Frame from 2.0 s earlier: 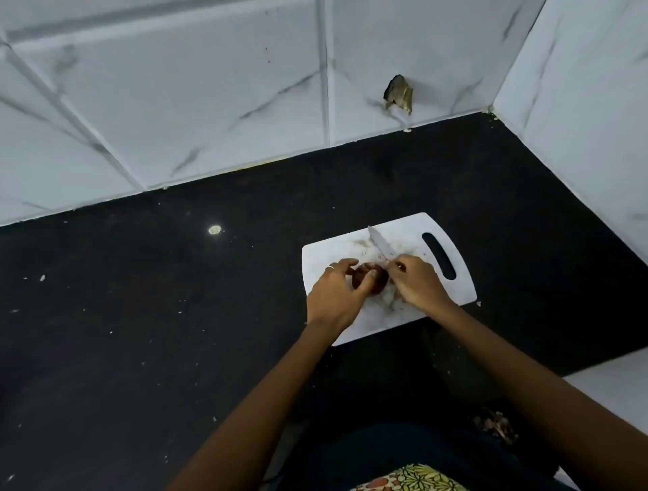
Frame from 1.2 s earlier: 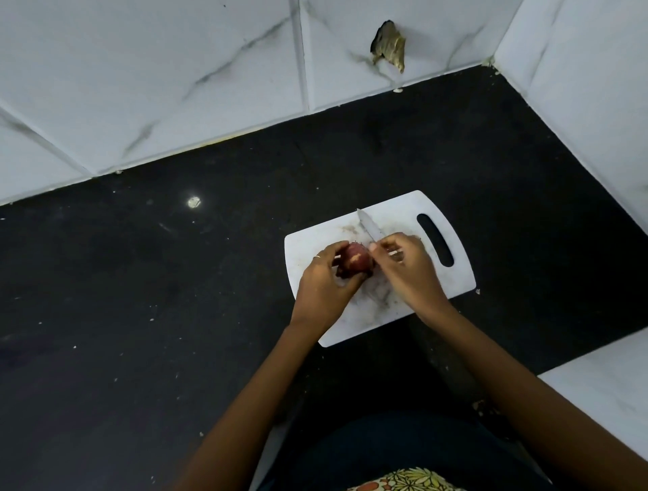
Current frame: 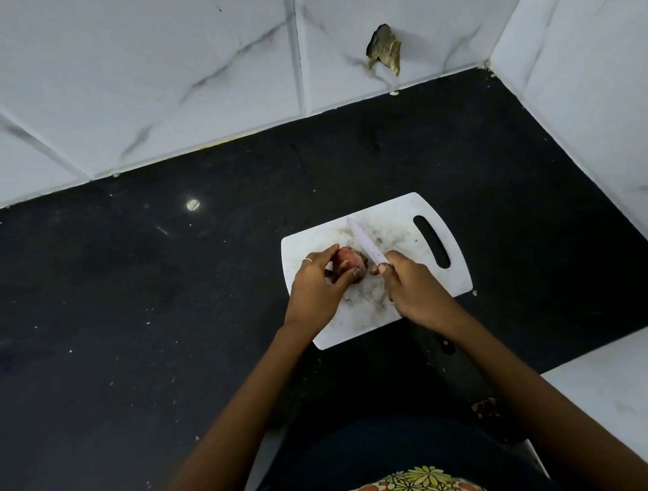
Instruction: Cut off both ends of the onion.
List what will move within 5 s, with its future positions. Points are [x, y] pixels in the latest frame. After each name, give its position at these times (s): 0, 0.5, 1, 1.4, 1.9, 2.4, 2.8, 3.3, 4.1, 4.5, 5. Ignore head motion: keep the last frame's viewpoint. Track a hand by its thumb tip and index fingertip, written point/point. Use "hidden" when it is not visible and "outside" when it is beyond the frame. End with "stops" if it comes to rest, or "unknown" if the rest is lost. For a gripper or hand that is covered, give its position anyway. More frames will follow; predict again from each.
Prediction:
black-handled knife: [381, 261] [376, 264] [378, 265] [380, 265] [386, 274] [383, 291] [386, 291] [398, 260] [418, 233] [387, 264] [395, 262]
brown onion skin with root end: hidden hidden hidden hidden hidden hidden [374, 265] [374, 263] [383, 247] [365, 260] [361, 257]
left hand: [355, 268]/[338, 241] [362, 266]/[357, 255] [365, 268]/[356, 246] [365, 267]/[360, 250] [371, 270]/[359, 245] [357, 273]/[343, 248] [359, 284]/[339, 258] [363, 278]/[338, 247] [359, 277]/[335, 249] [363, 278]/[343, 240] [368, 280]/[335, 240]
right hand: [379, 262]/[378, 270] [383, 275]/[379, 268] [385, 279]/[381, 269] [383, 284]/[381, 269] [392, 292]/[388, 282] [388, 315]/[385, 300] [392, 314]/[389, 301] [380, 264]/[389, 267] [393, 241]/[400, 241] [363, 251]/[359, 257] [361, 260]/[369, 249]

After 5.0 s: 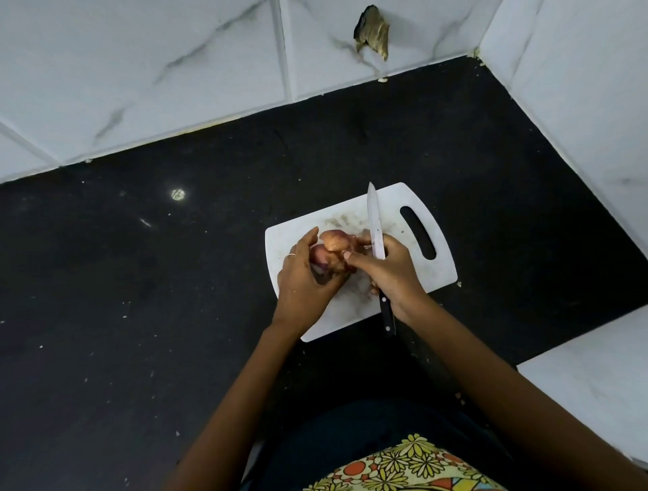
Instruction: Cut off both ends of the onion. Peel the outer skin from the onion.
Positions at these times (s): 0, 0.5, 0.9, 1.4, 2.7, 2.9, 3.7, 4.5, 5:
red onion: [328, 254] [326, 255] [325, 251] [313, 255] [316, 252] [316, 254] [303, 258] [301, 259] [319, 273]
black-handled knife: [380, 253] [411, 232] [361, 241] [346, 261] [344, 266] [335, 261] hidden [396, 229] [396, 229]
brown onion skin with root end: [345, 248] [375, 248] [376, 247] [376, 247] [376, 247] [376, 247] [376, 247] [362, 241] [365, 329]
small round onion tip: hidden hidden hidden hidden [333, 246] [333, 246] [326, 244] [326, 246] [344, 261]
left hand: [352, 271]/[320, 231] [341, 262]/[316, 234] [341, 250]/[318, 228] [331, 260]/[302, 234] [328, 258]/[306, 232] [327, 261]/[306, 234] [319, 270]/[293, 242] [320, 272]/[292, 242] [336, 286]/[309, 254]
right hand: [345, 251]/[354, 239] [376, 251]/[402, 231] [359, 244]/[355, 243] [348, 262]/[343, 278] [355, 284]/[348, 258] [336, 275]/[336, 253] [378, 253]/[378, 239] [364, 245]/[358, 220] [375, 312]/[352, 302]

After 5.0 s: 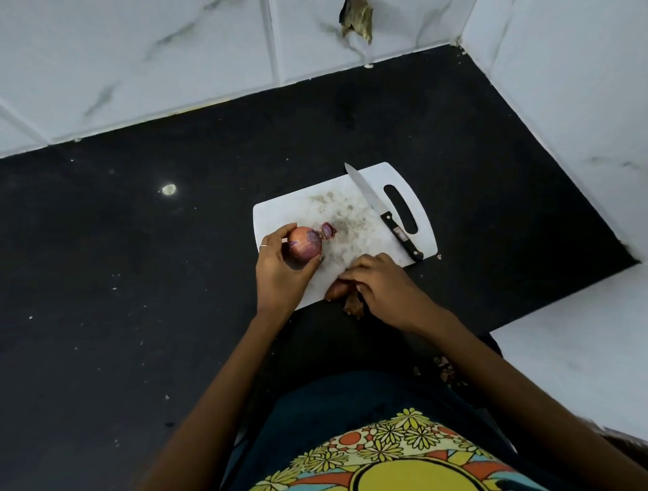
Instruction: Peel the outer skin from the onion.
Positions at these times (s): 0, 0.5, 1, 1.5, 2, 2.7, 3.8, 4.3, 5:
red onion: [305, 244] [320, 254] [320, 255] [334, 241] [333, 249] [333, 245] [332, 249] [329, 242] [334, 251]
brown onion skin with root end: [348, 296] [363, 311] stops
small round onion tip: [328, 231] [346, 247] [345, 253] [377, 238] [386, 292] stops
left hand: [321, 256]/[295, 225] [337, 269]/[315, 235] [337, 268]/[315, 233] [342, 250]/[342, 237] [348, 275]/[339, 226] [355, 266]/[349, 223] [355, 267]/[345, 227] [343, 260]/[337, 229] [347, 274]/[340, 230]
right hand: [358, 280]/[336, 272] [360, 251]/[353, 238] [343, 255]/[340, 245] [373, 239]/[376, 227] [374, 264]/[371, 266] [346, 245]/[346, 229] [353, 249]/[355, 243] [366, 255]/[374, 264] [343, 254]/[340, 230]

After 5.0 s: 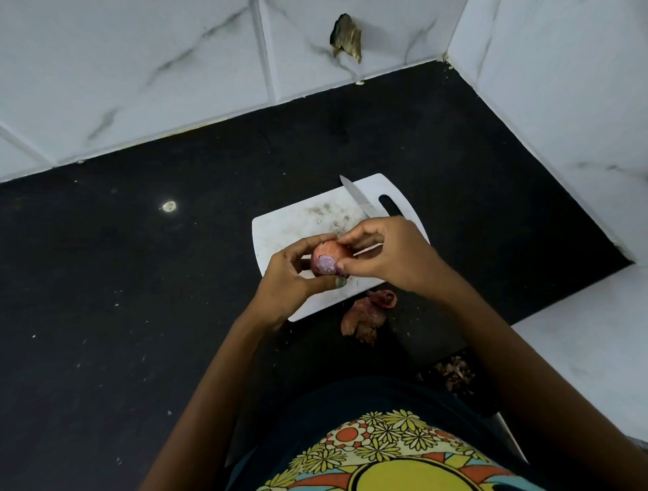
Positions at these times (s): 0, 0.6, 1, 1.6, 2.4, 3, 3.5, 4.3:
red onion: [331, 260] [336, 263] [341, 272] [334, 264] [331, 261] [322, 254] [321, 255] [308, 250]
left hand: [345, 283]/[337, 240] [349, 288]/[345, 243] [354, 297]/[353, 251] [350, 286]/[342, 243] [343, 287]/[335, 245] [327, 259]/[327, 243] [330, 263]/[325, 243] [295, 237]/[329, 241]
right hand: [340, 263]/[337, 240] [343, 271]/[342, 250] [348, 278]/[352, 263] [346, 260]/[345, 255] [365, 247]/[365, 250] [356, 251]/[350, 249] [347, 234]/[347, 239] [369, 253]/[368, 242]

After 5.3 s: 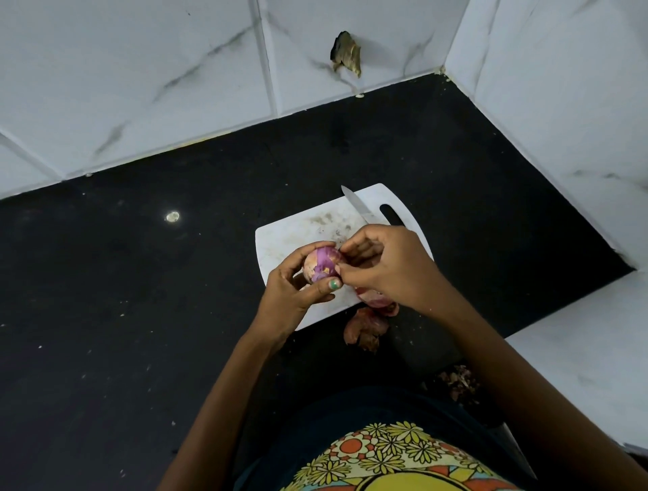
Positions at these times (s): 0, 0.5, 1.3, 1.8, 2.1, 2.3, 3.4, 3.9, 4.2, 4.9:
left hand: [341, 282]/[335, 247] [342, 278]/[335, 246] [338, 276]/[335, 245] [334, 279]/[335, 247] [331, 275]/[330, 245] [333, 275]/[330, 245] [323, 260]/[331, 256] [321, 259]/[324, 253] [326, 263]/[327, 254] [326, 266]/[323, 254]
right hand: [334, 269]/[337, 253] [338, 257]/[341, 250] [356, 240]/[358, 242] [343, 264]/[337, 249] [341, 254]/[343, 247] [350, 245]/[351, 243] [335, 268]/[339, 256] [334, 262]/[342, 250] [337, 264]/[342, 254] [333, 264]/[342, 255]

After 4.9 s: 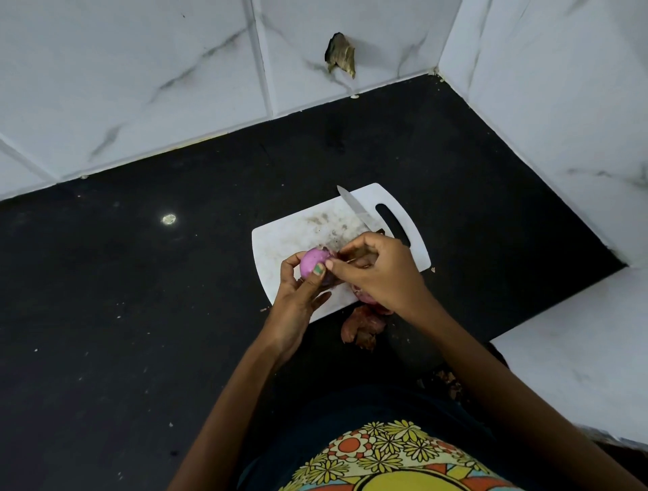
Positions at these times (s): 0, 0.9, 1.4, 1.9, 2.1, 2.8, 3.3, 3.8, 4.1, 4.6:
red onion: [319, 265] [317, 260] [321, 273] [321, 274] [323, 275] [317, 274] [318, 274] [307, 274] [308, 273] [319, 266]
left hand: [322, 265]/[319, 253] [316, 258]/[321, 252] [311, 262]/[334, 263] [313, 255]/[326, 263] [314, 256]/[330, 270] [304, 248]/[329, 255] [307, 251]/[328, 255] [273, 244]/[338, 264] [279, 241]/[349, 272] [314, 241]/[340, 271]
right hand: [330, 263]/[338, 254] [351, 252]/[349, 250] [353, 253]/[347, 248] [326, 276]/[329, 261] [340, 267]/[339, 262] [335, 258]/[339, 257] [335, 269]/[332, 264] [351, 255]/[352, 259] [314, 280]/[313, 259] [321, 271]/[321, 252]

